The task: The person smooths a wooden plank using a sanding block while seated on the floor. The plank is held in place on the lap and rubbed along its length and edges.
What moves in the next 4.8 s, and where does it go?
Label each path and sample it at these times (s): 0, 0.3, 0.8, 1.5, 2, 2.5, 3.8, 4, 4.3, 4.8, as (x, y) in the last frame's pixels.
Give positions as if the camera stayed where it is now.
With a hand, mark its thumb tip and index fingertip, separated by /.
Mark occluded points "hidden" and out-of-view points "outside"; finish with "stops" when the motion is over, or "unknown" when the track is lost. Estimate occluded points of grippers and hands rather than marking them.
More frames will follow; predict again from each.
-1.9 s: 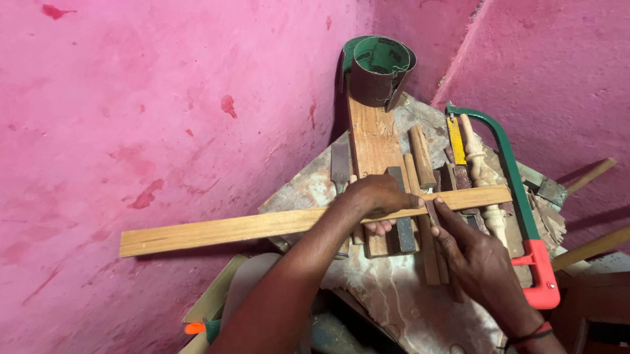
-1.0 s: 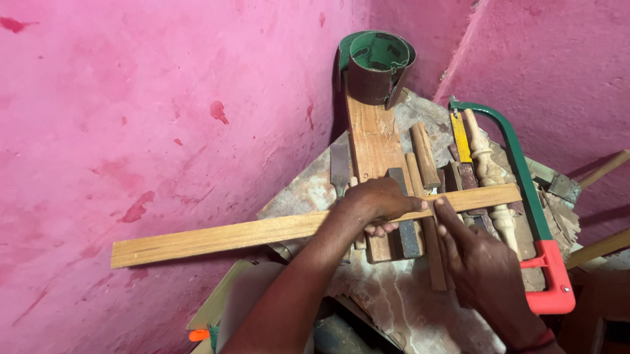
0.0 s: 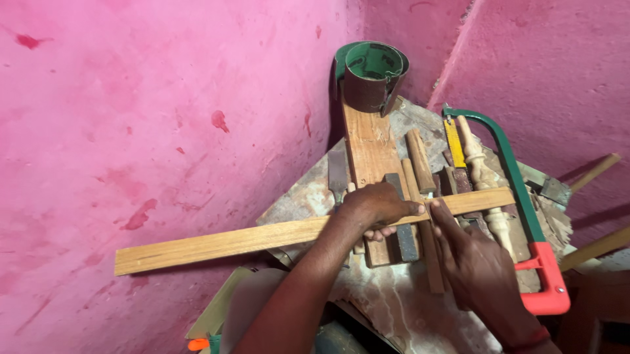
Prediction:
small sanding block: (432, 214) (432, 203) (436, 218) (439, 214) (442, 212) (446, 199) (444, 216) (444, 198) (449, 204) (453, 201)
right hand: (438, 230)/(434, 196) (438, 229)/(435, 195) (441, 229)/(437, 198) (446, 227)/(442, 193) (449, 229)/(445, 195) (453, 227)/(451, 194) (451, 228)/(447, 196) (452, 224)/(447, 194) (452, 226)/(451, 196) (459, 227)/(459, 198)

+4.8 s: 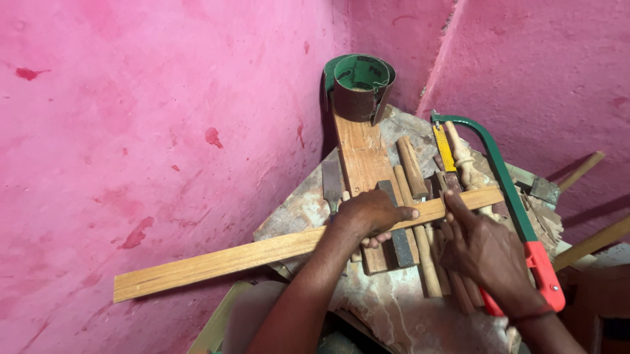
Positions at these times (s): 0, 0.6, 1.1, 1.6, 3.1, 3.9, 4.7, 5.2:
long wooden plank: (313, 241) (315, 239) (323, 240) (332, 226) (274, 232) (274, 230) (274, 234) (278, 233)
small sanding block: (446, 203) (449, 206) (509, 185) hidden (500, 205) stops
square sandpaper piece: hidden hidden (459, 260) (459, 260) (459, 260) (444, 262) (407, 292) (407, 292)
left hand: (424, 213)/(389, 236) (423, 215)/(389, 235) (415, 192)/(391, 220) (421, 203)/(384, 205) (344, 193)/(328, 177) (341, 193)/(326, 176) (348, 195)/(329, 178) (351, 201)/(336, 185)
right hand: (453, 227)/(452, 199) (454, 221)/(452, 194) (499, 195)/(525, 166) (414, 232)/(423, 203) (477, 210)/(494, 200) (446, 268)/(458, 261) (437, 238)/(444, 231) (424, 225)/(437, 232)

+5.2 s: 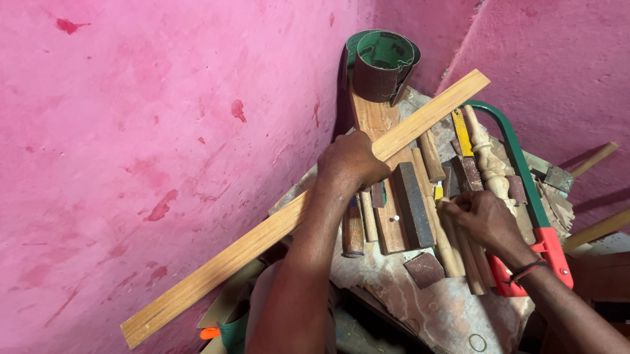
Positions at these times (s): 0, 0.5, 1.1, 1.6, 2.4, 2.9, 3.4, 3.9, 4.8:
long wooden plank: (306, 205) (305, 202) (318, 179) (321, 174) (322, 176) (322, 176) (324, 179) (323, 185) (318, 190)
turned wooden peg: (452, 239) (494, 199) (453, 114) (435, 106) (405, 93) stops
thick brown wooden dowel: (430, 155) (430, 155) (430, 155) (430, 155) (430, 155) (434, 130) (442, 113) (440, 100) (440, 100)
sandpaper-covered wooden block: (458, 177) (458, 177) (458, 177) (458, 177) (458, 177) (458, 177) (458, 177) (458, 177) (444, 170)
left hand: (384, 176)/(366, 159) (386, 169)/(364, 149) (376, 152)/(358, 141) (372, 152)/(353, 140) (373, 157)/(359, 144) (378, 156)/(361, 143) (381, 157)/(362, 146) (384, 158)/(366, 146) (386, 161)/(367, 146)
right hand: (444, 205)/(455, 213) (508, 172)/(492, 173) (457, 104)/(451, 108) (424, 89)/(428, 93) (429, 110)/(437, 112) (431, 134)/(444, 129) (440, 105)/(459, 107) (462, 152)/(476, 155) (440, 183)/(459, 163)

